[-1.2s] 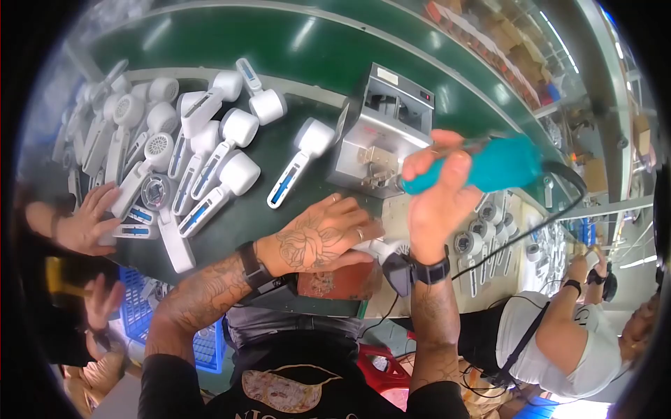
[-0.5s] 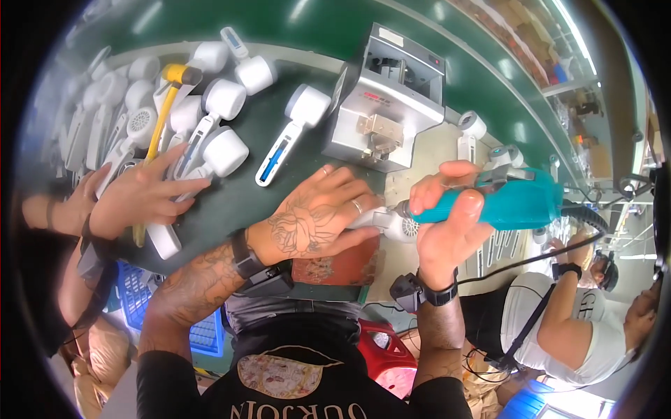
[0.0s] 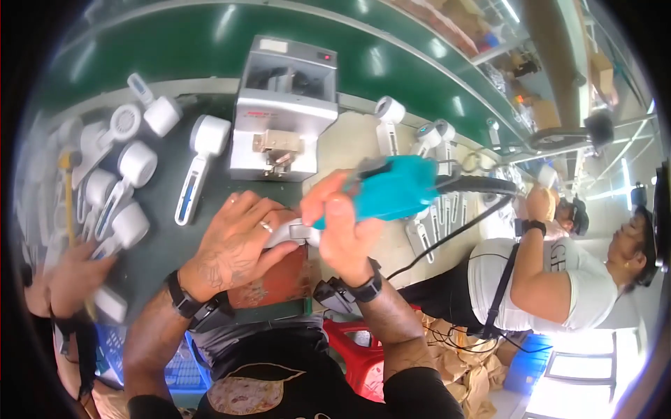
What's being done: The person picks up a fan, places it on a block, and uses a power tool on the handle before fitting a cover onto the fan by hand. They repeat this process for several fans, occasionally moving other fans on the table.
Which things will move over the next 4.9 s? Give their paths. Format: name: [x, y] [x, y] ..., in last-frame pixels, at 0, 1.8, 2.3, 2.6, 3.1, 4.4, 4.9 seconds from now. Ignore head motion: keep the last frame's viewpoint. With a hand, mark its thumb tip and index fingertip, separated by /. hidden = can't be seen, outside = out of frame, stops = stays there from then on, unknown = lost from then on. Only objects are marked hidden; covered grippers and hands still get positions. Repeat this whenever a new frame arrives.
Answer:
teal electric screwdriver: [380, 194] [393, 230] [463, 274] [421, 276] [428, 296] [441, 246] [366, 112]
white handheld fan: [291, 233] [305, 236] [194, 209] [107, 202] [111, 208] stops
white handheld fan: hidden hidden hidden [400, 197] [400, 197] [314, 237] [302, 228]
left hand: [292, 247]/[293, 221] [295, 244]/[302, 220] [181, 248]/[165, 225] [118, 229]/[97, 210] [374, 221]/[381, 190] [299, 247]/[298, 224] [292, 244]/[300, 214]
right hand: [340, 198]/[327, 196] [373, 229]/[354, 222] [478, 276]/[449, 239] [411, 286]/[394, 242] [405, 310]/[402, 258] [451, 254]/[412, 204] [335, 108]/[316, 98]

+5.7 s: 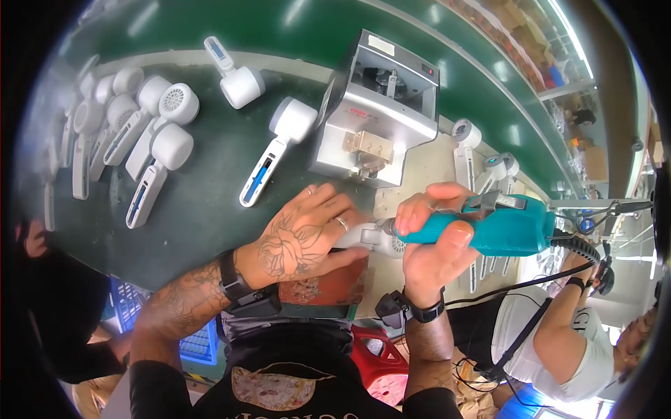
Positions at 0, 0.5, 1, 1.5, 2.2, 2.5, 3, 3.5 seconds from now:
teal electric screwdriver: [477, 227] [463, 211] [456, 152] [478, 257] [507, 244] [501, 214] [489, 219] [476, 220]
white handheld fan: [367, 237] [366, 238] [364, 237] [371, 235] [372, 245] [378, 251] [377, 232] [377, 235]
right hand: [469, 238]/[433, 188] [451, 210]/[426, 191] [438, 144]/[413, 136] [479, 266]/[443, 218] [506, 232]/[485, 205] [505, 195]/[499, 186] [485, 207]/[477, 189] [467, 207]/[464, 190]

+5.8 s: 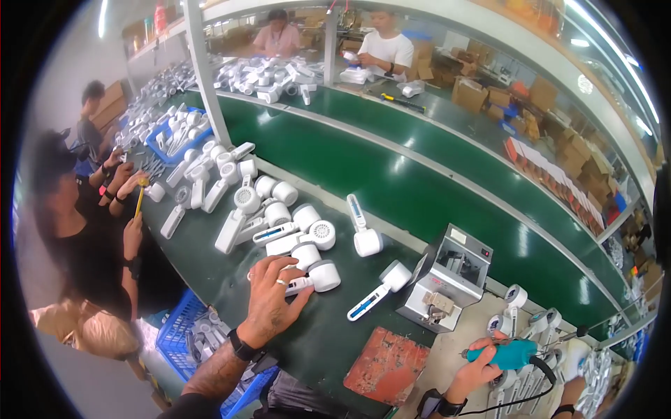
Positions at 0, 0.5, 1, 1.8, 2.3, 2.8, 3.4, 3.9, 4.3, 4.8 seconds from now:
teal electric screwdriver: [502, 354] [500, 353] [495, 354] [508, 361] [514, 395] [515, 399] [512, 402] [522, 388] [512, 356] [490, 302]
white handheld fan: [499, 333] [499, 333] [499, 333] [499, 333] [499, 333] [502, 348] [429, 373] [434, 375] [434, 362] [416, 362]
right hand: [494, 345]/[497, 334] [489, 343]/[493, 332] [484, 345]/[490, 334] [497, 357]/[504, 340] [513, 391]/[517, 374] [515, 396]/[521, 377] [517, 410]/[505, 383] [534, 398]/[521, 364] [524, 370]/[500, 326] [473, 294]/[463, 287]

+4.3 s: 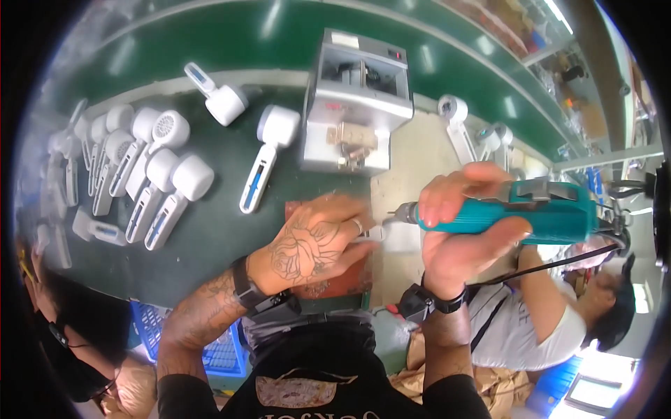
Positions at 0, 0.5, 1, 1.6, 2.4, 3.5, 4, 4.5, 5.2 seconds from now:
teal electric screwdriver: [505, 213] [436, 124] [461, 200] [449, 198] [473, 227] [528, 234] [499, 194] [481, 205] [474, 209]
white handheld fan: [382, 234] [360, 241] [364, 231] [365, 228] [371, 227] [309, 204] [92, 165] [92, 156] [92, 156]
left hand: [369, 245]/[372, 227] [357, 253]/[368, 223] [356, 245]/[362, 215] [358, 241]/[361, 214] [356, 238]/[363, 213] [277, 236]/[276, 205] [89, 172]/[76, 167] unknown
right hand: [535, 240]/[465, 161] [402, 117]/[380, 109] [458, 215]/[416, 171] [427, 203]/[403, 186] [475, 238]/[430, 191] [565, 245]/[540, 211] [502, 190]/[483, 162] [473, 205]/[461, 169] [466, 206]/[458, 171]

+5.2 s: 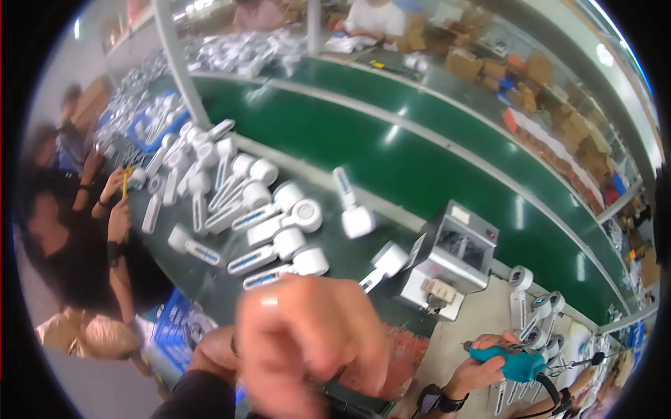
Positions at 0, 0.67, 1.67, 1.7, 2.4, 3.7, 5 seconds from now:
left hand: outside/[317, 367] [403, 333]/[414, 326] [398, 337]/[407, 330] [399, 337]/[407, 331] [403, 340]/[411, 329] [403, 343]/[412, 333] [403, 329]/[409, 314]
right hand: [503, 358]/[509, 332] [492, 357]/[508, 336] [483, 356]/[501, 333] [483, 358]/[502, 334] [488, 358]/[505, 336] [491, 357]/[509, 339] [495, 347]/[511, 331]

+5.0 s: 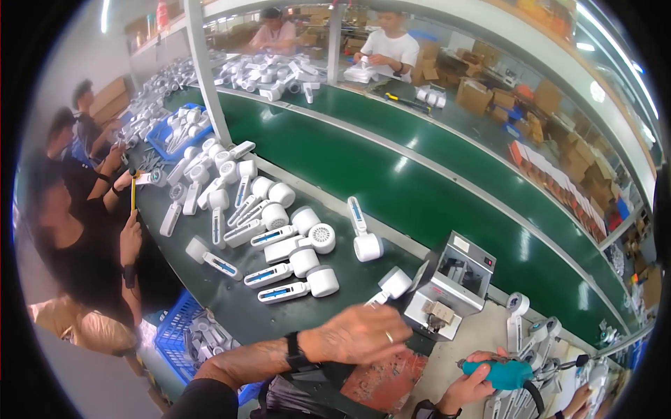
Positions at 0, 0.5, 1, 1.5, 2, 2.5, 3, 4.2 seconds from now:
teal electric screwdriver: [499, 373] [496, 373] [497, 371] [495, 374] [494, 375] [503, 382] outside [488, 386]
white handheld fan: [285, 269] [288, 262] [276, 251] stops
white handheld fan: [303, 286] [303, 281] [289, 281] [275, 280] stops
white handheld fan: [527, 355] [527, 355] [527, 355] [527, 355] [527, 355] [527, 355] [504, 350] [422, 370]
white handheld fan with blue battery: [384, 293] [384, 293] [384, 293] [384, 293] [357, 271] [350, 260] stops
white handheld fan with blue battery: [363, 231] [363, 231] [365, 234] [380, 248] [341, 238] [335, 247] stops
left hand: [400, 345]/[406, 332] [319, 289]/[311, 245] [359, 252]/[379, 223] [392, 261]/[385, 232] [367, 261]/[365, 233] [468, 334]/[474, 326] [500, 363]/[488, 348] [416, 377]/[423, 364]
right hand: [487, 364]/[503, 349] [483, 363]/[499, 348] [484, 361]/[500, 347] [481, 364]/[499, 348] [480, 364]/[497, 349] [489, 377]/[503, 359] [496, 411]/[509, 396] [486, 393]/[477, 352]

